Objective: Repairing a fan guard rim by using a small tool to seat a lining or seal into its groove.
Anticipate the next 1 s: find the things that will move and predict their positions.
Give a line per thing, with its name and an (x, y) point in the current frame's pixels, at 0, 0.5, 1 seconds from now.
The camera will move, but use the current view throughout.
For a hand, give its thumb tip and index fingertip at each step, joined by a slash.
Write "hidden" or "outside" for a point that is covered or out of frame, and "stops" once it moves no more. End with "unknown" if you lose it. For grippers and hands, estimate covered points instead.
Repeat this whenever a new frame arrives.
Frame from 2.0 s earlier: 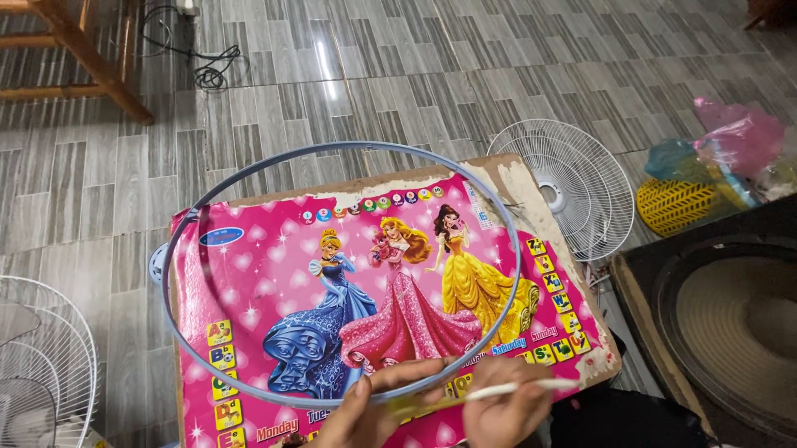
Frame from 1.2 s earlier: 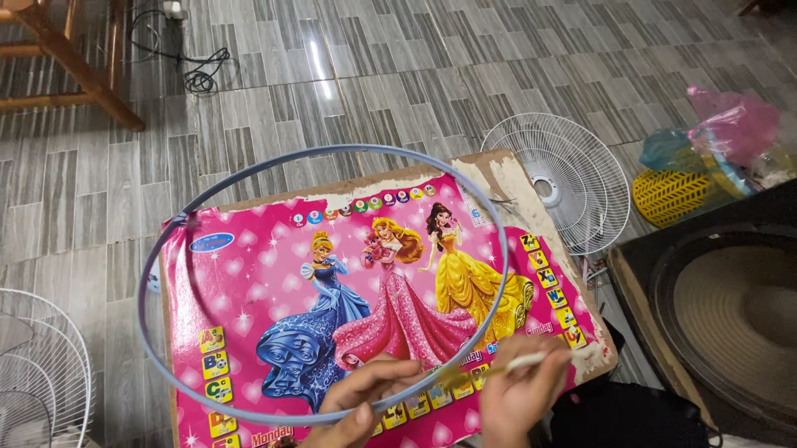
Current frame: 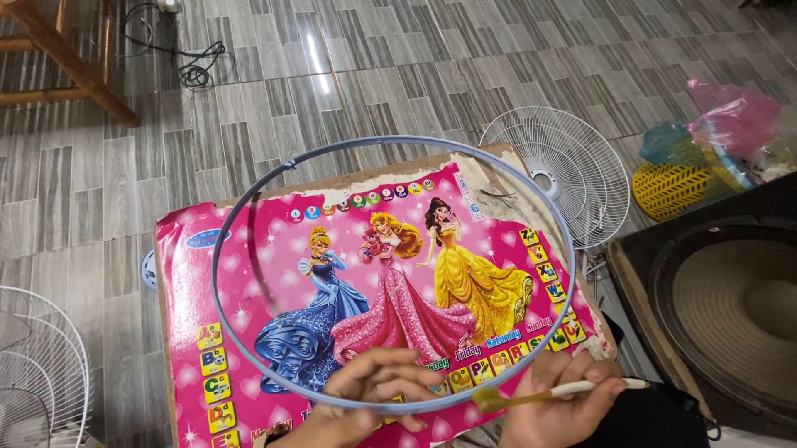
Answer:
blue plastic fan guard rim: (394, 273) (385, 264) (374, 249)
white-handled toothbrush: (560, 391) (536, 387) (619, 335)
left hand: (359, 402)/(416, 359) (363, 379)/(430, 378) (342, 333)/(398, 348)
right hand: (620, 389)/(588, 381) (592, 386)/(558, 379) (672, 362)/(638, 348)

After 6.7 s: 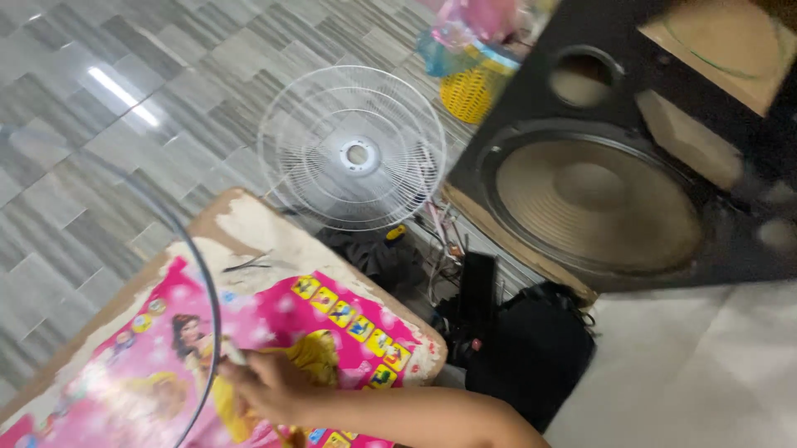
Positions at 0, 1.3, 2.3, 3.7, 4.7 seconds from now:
blue plastic fan guard rim: (62, 311) (12, 260) outside outside outside
white-handled toothbrush: (233, 353) (201, 342) (246, 331) outside outside
right hand: (227, 372)/(236, 392) (196, 318)/(190, 330) (250, 284)/(227, 309) outside outside

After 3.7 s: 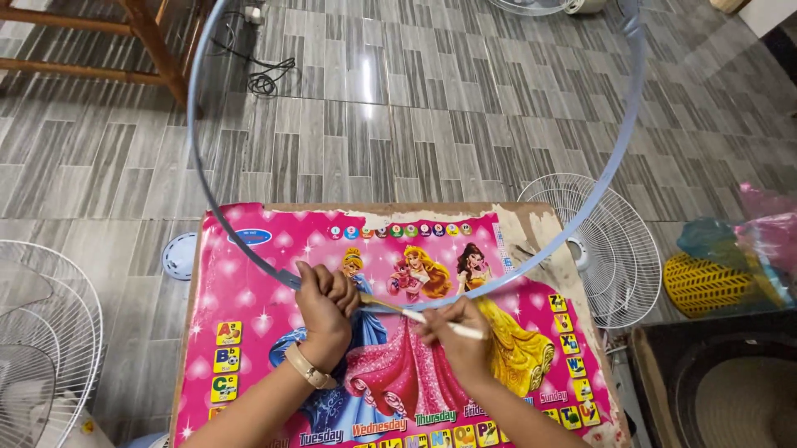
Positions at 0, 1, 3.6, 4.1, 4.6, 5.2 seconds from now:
blue plastic fan guard rim: (417, 106) (429, 98) (476, 196) (436, 130) (446, 130) (423, 136)
white-handled toothbrush: (421, 317) (463, 371) (448, 419) (390, 420) (493, 393) (532, 372)
left hand: (295, 261)/(322, 292) (289, 257)/(313, 288) (309, 299)/(327, 330) (260, 294)/(288, 337) (248, 287)/(277, 327) (250, 274)/(275, 314)
right hand: (430, 313)/(441, 320) (468, 372)/(474, 381) outside/(454, 430) outside/(395, 430) (496, 413)/(496, 395) (545, 391)/(523, 386)

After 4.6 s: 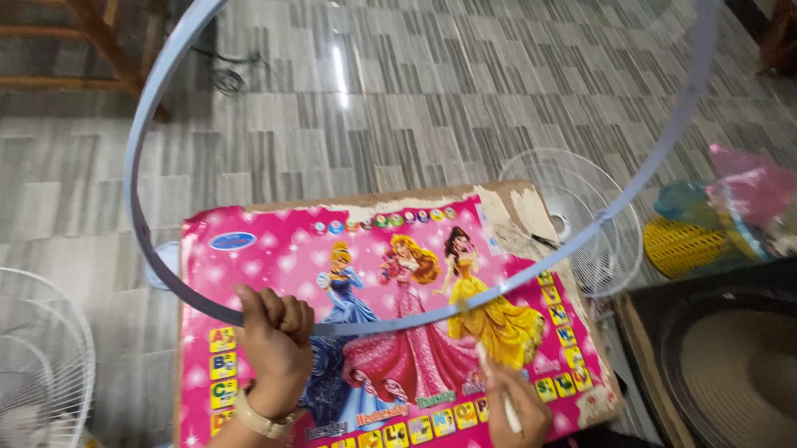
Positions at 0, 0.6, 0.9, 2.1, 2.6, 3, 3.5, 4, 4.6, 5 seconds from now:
blue plastic fan guard rim: (417, 112) (395, 121) (471, 165) (355, 128) (353, 142) (367, 165) (364, 156) (366, 137) (367, 140) (353, 154)
white-handled toothbrush: (488, 367) (526, 343) (614, 346) (420, 380) (457, 367) (396, 390) (480, 370) (531, 340) (514, 360) (512, 358)
left hand: (234, 288)/(268, 325) (235, 276)/(264, 312) (280, 274)/(295, 316) (253, 289)/(286, 329) (261, 292)/(293, 331) (276, 292)/(303, 332) (270, 290)/(297, 330) (251, 280)/(277, 329) (258, 279)/(278, 330) (262, 278)/(280, 328)
right hand: (493, 386)/(492, 368) (540, 360)/(520, 358) (606, 365)/(588, 346) (435, 383)/(416, 381) (461, 373)/(454, 360) (408, 408)/(394, 396) (479, 380)/(474, 363) (530, 351)/(534, 333) (515, 376)/(516, 360) (513, 373)/(512, 360)

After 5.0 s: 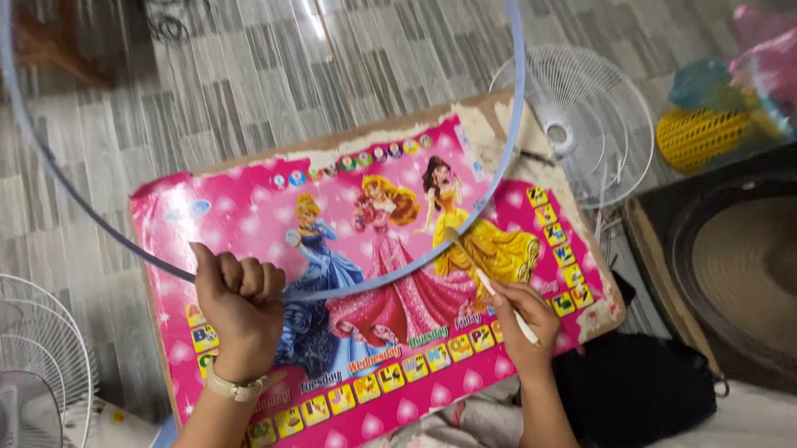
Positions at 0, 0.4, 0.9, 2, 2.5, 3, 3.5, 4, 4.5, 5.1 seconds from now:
blue plastic fan guard rim: (264, 87) (314, 153) (329, 169) (323, 156) (315, 145) (299, 138) (290, 147) hidden hidden (318, 86)
white-handled toothbrush: (493, 286) (487, 291) (495, 288) (491, 277) (469, 255) (457, 289) (535, 285) (579, 282) (582, 262) (520, 153)
left hand: (190, 246)/(225, 294) (204, 239)/(226, 287) (217, 243)/(231, 291) (209, 242)/(233, 290) (206, 234)/(228, 282) (198, 239)/(222, 291) (112, 324)/(124, 330) unknown
right hand: (495, 301)/(494, 289) (489, 303)/(492, 297) (500, 299)/(496, 282) (494, 289)/(492, 272) (468, 269)/(470, 251) (461, 311)/(452, 287) (536, 300)/(531, 282) (589, 291)/(578, 279) (578, 265)/(574, 241) (506, 157)/(503, 141)

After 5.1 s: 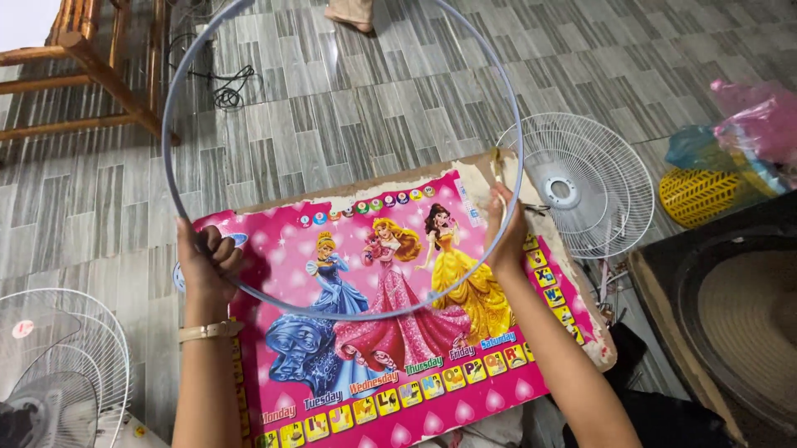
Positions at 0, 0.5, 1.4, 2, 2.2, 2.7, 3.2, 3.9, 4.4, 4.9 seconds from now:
blue plastic fan guard rim: (342, 143) (355, 191) (353, 203) (351, 205) (353, 206) (354, 205) (353, 198) (336, 130) (329, 128) (358, 124)
white-handled toothbrush: (508, 199) (494, 193) (485, 197) (485, 199) (485, 200) (486, 198) (489, 200) (505, 198) (403, 306) (406, 368)
left hand: (173, 221)/(202, 253) (193, 221)/(214, 251) (195, 218)/(214, 245) (190, 216)/(208, 244) (191, 216)/(209, 243) (192, 214)/(209, 241) (188, 213)/(208, 220) (267, 271)/(275, 304) (250, 285)/(272, 318) (253, 291)/(277, 323)
right hand: (496, 201)/(494, 189) (527, 196)/(493, 194) (490, 206)/(482, 199) (489, 206)/(480, 201) (489, 207)/(480, 201) (487, 205)/(479, 200) (495, 203)/(484, 200) (510, 196)/(500, 184) (406, 314)/(403, 307) (408, 381)/(410, 371)

